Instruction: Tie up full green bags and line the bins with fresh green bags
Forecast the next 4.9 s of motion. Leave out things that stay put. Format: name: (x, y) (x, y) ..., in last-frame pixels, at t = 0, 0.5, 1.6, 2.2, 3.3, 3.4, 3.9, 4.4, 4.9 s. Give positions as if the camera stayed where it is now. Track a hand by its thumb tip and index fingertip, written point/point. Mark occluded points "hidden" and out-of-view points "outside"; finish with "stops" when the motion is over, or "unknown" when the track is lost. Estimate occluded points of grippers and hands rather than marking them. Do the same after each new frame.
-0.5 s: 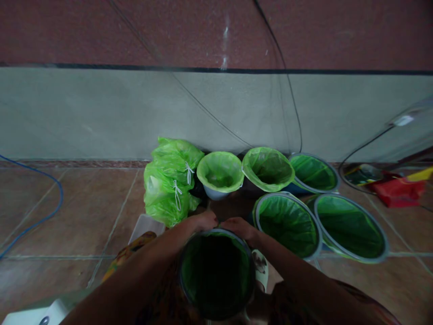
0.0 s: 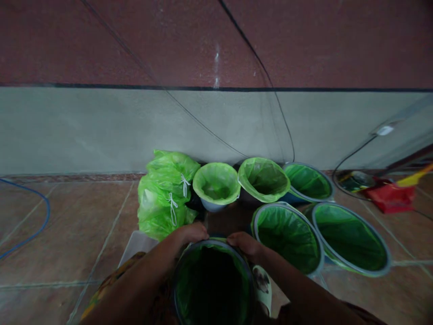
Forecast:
grey-rimmed blue bin with green liner: (213, 287) (217, 290) (220, 288) (218, 289) (220, 280) (221, 280) (219, 280) (213, 281) (219, 276)
left hand: (209, 240)/(204, 243) (218, 241)/(214, 246) (209, 242)/(207, 246) (219, 241)/(217, 247) (208, 238)/(203, 242) (207, 238)/(200, 243) (208, 236)/(203, 242) (213, 234)/(208, 241) (209, 234)/(206, 241)

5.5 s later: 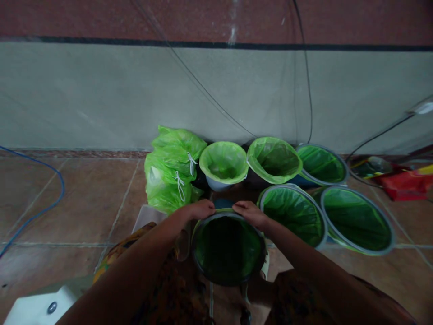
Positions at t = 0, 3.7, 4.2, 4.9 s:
grey-rimmed blue bin with green liner: (228, 246) (224, 215) (225, 218) (226, 222)
left hand: (214, 213)/(211, 218) (204, 200)/(206, 200) unknown
right hand: (231, 208)/(231, 213) (354, 243)/(344, 239) (350, 244)/(339, 239) (269, 179)/(270, 173)

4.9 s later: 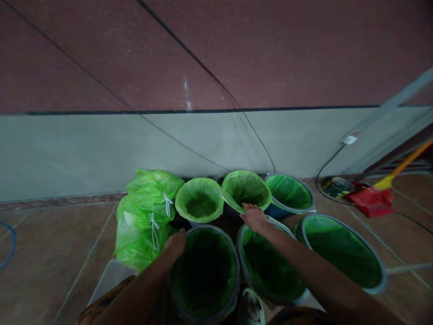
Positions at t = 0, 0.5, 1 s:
grey-rimmed blue bin with green liner: (204, 273) (208, 275) (193, 294)
left hand: (187, 242)/(184, 238) (184, 243)/(184, 236) (186, 267)/(189, 251)
right hand: (243, 215)/(244, 208) (250, 214)/(248, 215) (230, 229)/(231, 218)

